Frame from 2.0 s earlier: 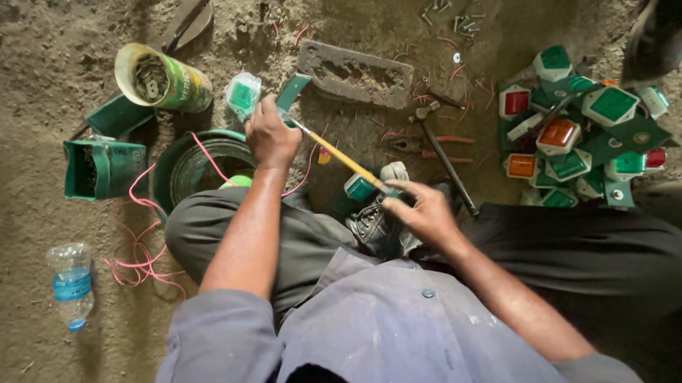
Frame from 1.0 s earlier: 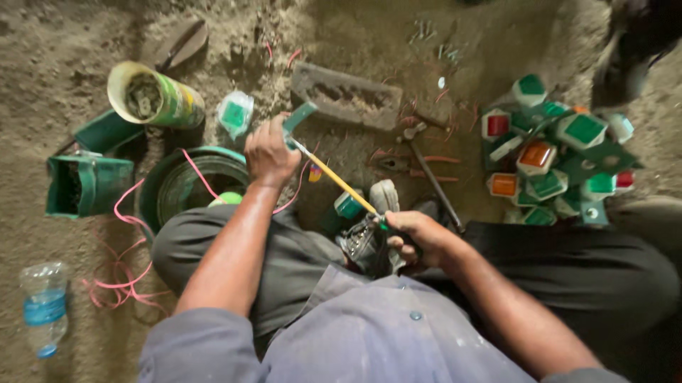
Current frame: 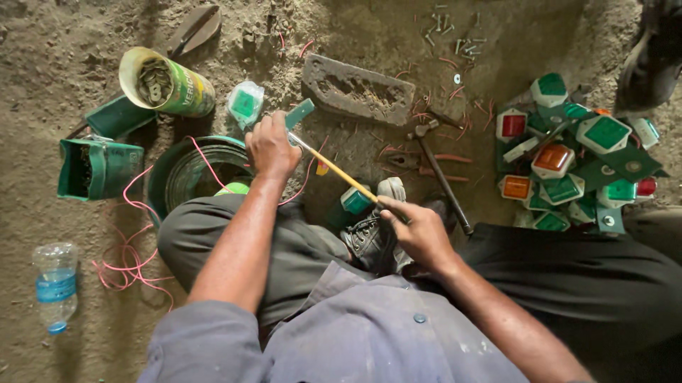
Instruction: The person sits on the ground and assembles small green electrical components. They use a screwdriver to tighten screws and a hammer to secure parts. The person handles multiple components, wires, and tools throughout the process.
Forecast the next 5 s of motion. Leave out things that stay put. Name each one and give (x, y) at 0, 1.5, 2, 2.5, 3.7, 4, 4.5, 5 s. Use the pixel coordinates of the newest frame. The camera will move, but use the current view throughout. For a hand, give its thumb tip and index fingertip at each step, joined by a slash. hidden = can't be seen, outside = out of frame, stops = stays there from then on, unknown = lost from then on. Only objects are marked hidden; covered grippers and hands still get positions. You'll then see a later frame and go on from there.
screwdriver with yellow shaft and green handle: (351, 181) (350, 167) (354, 176) (378, 119) (381, 134) (394, 133) (392, 128) (381, 120)
green and white marker light on green strip: (288, 123) (283, 110) (278, 109) (323, 141) (336, 169) (331, 166) (335, 169) (342, 169)
left hand: (290, 138)/(285, 114) (287, 131)/(277, 100) (290, 120)/(263, 96) (308, 123)/(308, 128) (355, 171)/(337, 140) (351, 165)/(328, 134) (357, 172)/(324, 136) (355, 173)/(349, 147)
right hand: (384, 213)/(378, 200) (386, 207)/(388, 186) (390, 207)/(381, 213) (362, 170)/(362, 155) (374, 168)/(366, 161) (396, 157)/(392, 142) (449, 130)/(397, 154) (379, 157)/(372, 145)

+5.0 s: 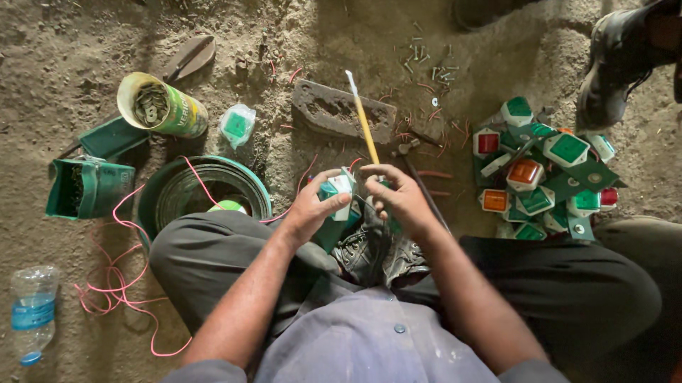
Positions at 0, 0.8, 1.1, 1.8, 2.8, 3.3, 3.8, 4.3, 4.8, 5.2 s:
screwdriver with yellow shaft and green handle: (372, 151) (402, 159) (399, 159) (390, 165) (351, 169) (355, 187) (382, 173) (371, 199) stops
green and white marker light on green strip: (336, 196) (383, 271) (387, 259) (370, 247) (328, 209) (334, 202) (305, 162) (295, 144) stops
left hand: (348, 199)/(342, 176) (380, 301)/(408, 220) (389, 286)/(399, 202) (375, 266)/(378, 213) (336, 200)/(338, 185) (335, 202)/(341, 175) (330, 166)/(305, 143) (317, 148)/(286, 135) (310, 152)/(290, 139) (308, 152)/(290, 139)
right hand: (371, 184)/(363, 173) (410, 173)/(397, 140) (432, 160)/(398, 135) (393, 180)/(381, 149) (350, 219)/(350, 214) (351, 214)/(350, 210) (398, 225)/(399, 198) (406, 252)/(406, 226) (400, 251)/(397, 224) (406, 252)/(396, 222)

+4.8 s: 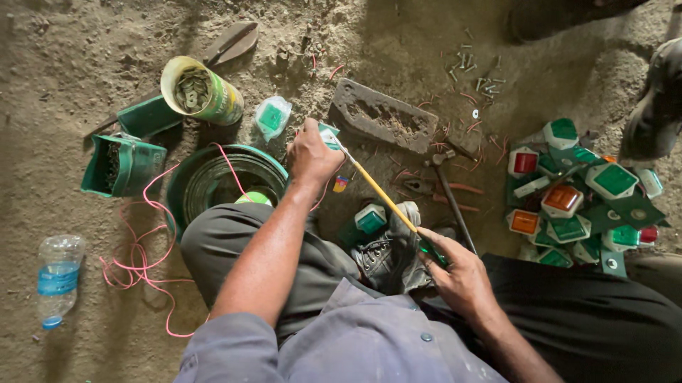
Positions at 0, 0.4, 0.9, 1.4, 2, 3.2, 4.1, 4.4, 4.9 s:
screwdriver with yellow shaft and green handle: (392, 205) (391, 205) (394, 207) (392, 209) (389, 199) (383, 201) (379, 210) stops
green and white marker light on green strip: (325, 139) (325, 141) (326, 140) (323, 145) (321, 140) (316, 146) (312, 151) stops
left hand: (335, 147)/(316, 131) (333, 146)/(316, 131) (338, 146)/(319, 129) (334, 144)/(320, 118) (331, 143)/(317, 125) (318, 149)/(310, 129) (320, 154)/(310, 136) (320, 158)/(310, 137) (315, 158)/(309, 139)
right hand: (422, 259)/(421, 231) (427, 261)/(420, 229) (429, 254)/(437, 235) (426, 255)/(436, 244) (428, 235)/(431, 240) (416, 243)/(425, 238) (410, 243)/(414, 246) (410, 234)/(404, 254) (411, 236)/(403, 256)

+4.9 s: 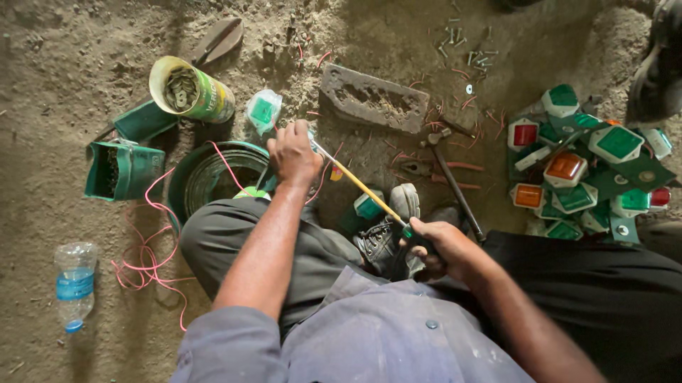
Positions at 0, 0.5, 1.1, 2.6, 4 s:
right hand: (412, 221)/(406, 241) (410, 220)/(399, 242) (407, 226)/(403, 242) (409, 218)/(411, 219) (408, 225)/(415, 222)

